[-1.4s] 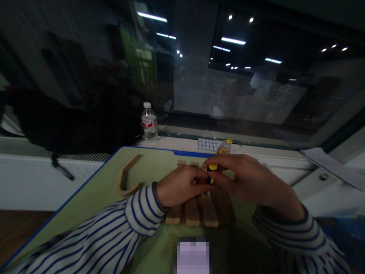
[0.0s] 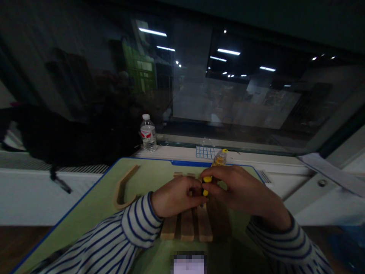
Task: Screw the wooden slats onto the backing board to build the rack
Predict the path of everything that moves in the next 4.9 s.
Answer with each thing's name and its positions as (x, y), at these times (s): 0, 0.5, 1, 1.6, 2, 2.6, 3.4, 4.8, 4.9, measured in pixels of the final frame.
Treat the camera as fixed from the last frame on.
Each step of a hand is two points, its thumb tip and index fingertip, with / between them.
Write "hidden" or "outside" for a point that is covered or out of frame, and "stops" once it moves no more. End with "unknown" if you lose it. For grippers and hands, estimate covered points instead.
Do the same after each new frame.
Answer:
right hand: (205, 187)/(200, 184) (203, 186)/(200, 184) (204, 184)/(206, 180) (205, 187)/(206, 177) (210, 187)/(201, 182) (204, 186)/(206, 180) (205, 189)/(199, 181) (205, 190)/(210, 186) (206, 193)/(205, 182)

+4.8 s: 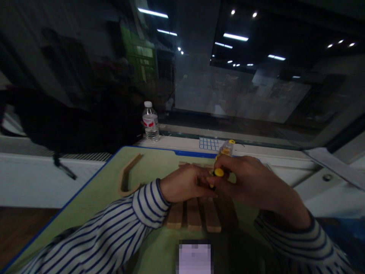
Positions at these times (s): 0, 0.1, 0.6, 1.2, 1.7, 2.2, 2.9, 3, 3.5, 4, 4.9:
left hand: (215, 197)/(209, 192) (215, 196)/(208, 193) (213, 194)/(211, 194) (211, 197)/(212, 196) (215, 196)/(207, 193) (211, 196)/(212, 194) (214, 198)/(210, 192) (213, 197)/(210, 192) (210, 195)/(214, 196) (214, 202)/(213, 194) (212, 195)/(221, 195)
right hand: (212, 181)/(217, 177) (214, 183)/(211, 172) (217, 180)/(211, 176) (212, 181)/(217, 179) (218, 184)/(206, 172) (213, 180)/(215, 181) (215, 182)/(207, 173) (217, 182)/(204, 173) (218, 180)/(214, 176) (216, 180)/(216, 178) (215, 182)/(212, 178)

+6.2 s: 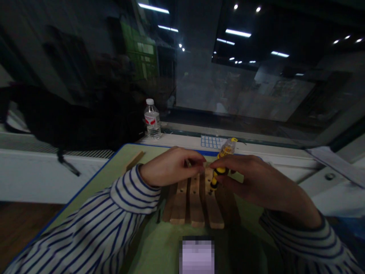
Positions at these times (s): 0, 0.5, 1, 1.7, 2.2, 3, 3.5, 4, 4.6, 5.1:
left hand: (203, 169)/(206, 167) (193, 184)/(198, 156) (194, 186)/(198, 158) (198, 185)/(197, 188) (216, 193)/(213, 189) (218, 194)/(213, 191) (216, 192)/(212, 190) stops
right hand: (221, 178)/(207, 171) (216, 178)/(214, 174) (214, 178)/(208, 173) (222, 178)/(205, 167) (220, 178)/(210, 174) (216, 181)/(211, 174) (220, 179)/(206, 173) (215, 177)/(214, 178) (213, 177)/(213, 173) (218, 177)/(207, 174)

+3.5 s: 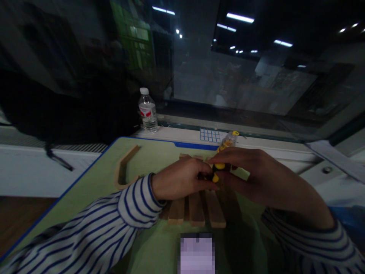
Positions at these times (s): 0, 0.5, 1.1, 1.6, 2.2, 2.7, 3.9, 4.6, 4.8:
right hand: (222, 176)/(207, 170) (217, 174)/(216, 175) (215, 174)/(214, 169) (220, 174)/(208, 171) (216, 177)/(213, 172) (217, 177)/(212, 171) (221, 178)/(211, 170) (220, 173)/(218, 174) (219, 174)/(218, 171)

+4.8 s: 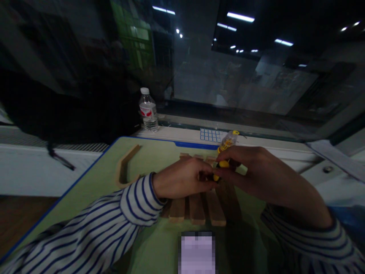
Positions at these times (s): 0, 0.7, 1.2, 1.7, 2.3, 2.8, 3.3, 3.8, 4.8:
right hand: (218, 173)/(218, 170) (219, 177)/(215, 165) (227, 174)/(216, 172) (223, 175)/(215, 168) (222, 175)/(217, 168) (230, 176)/(216, 167) (229, 175)/(217, 168) (228, 175)/(218, 168) (229, 178)/(217, 175)

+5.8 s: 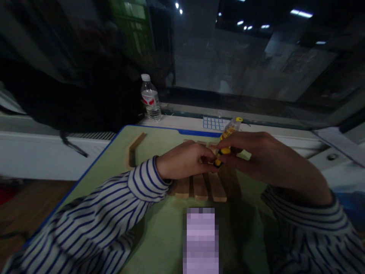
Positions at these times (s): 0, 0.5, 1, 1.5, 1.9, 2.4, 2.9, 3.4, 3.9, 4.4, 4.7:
left hand: (216, 170)/(216, 168) (217, 169)/(215, 168) (218, 169)/(214, 168) (217, 168)/(216, 167) (216, 168)/(218, 168) (216, 168)/(217, 168) (216, 168)/(217, 168) (215, 168)/(218, 169) (218, 169)/(217, 167) (216, 168)/(216, 166) (208, 176)/(207, 174)

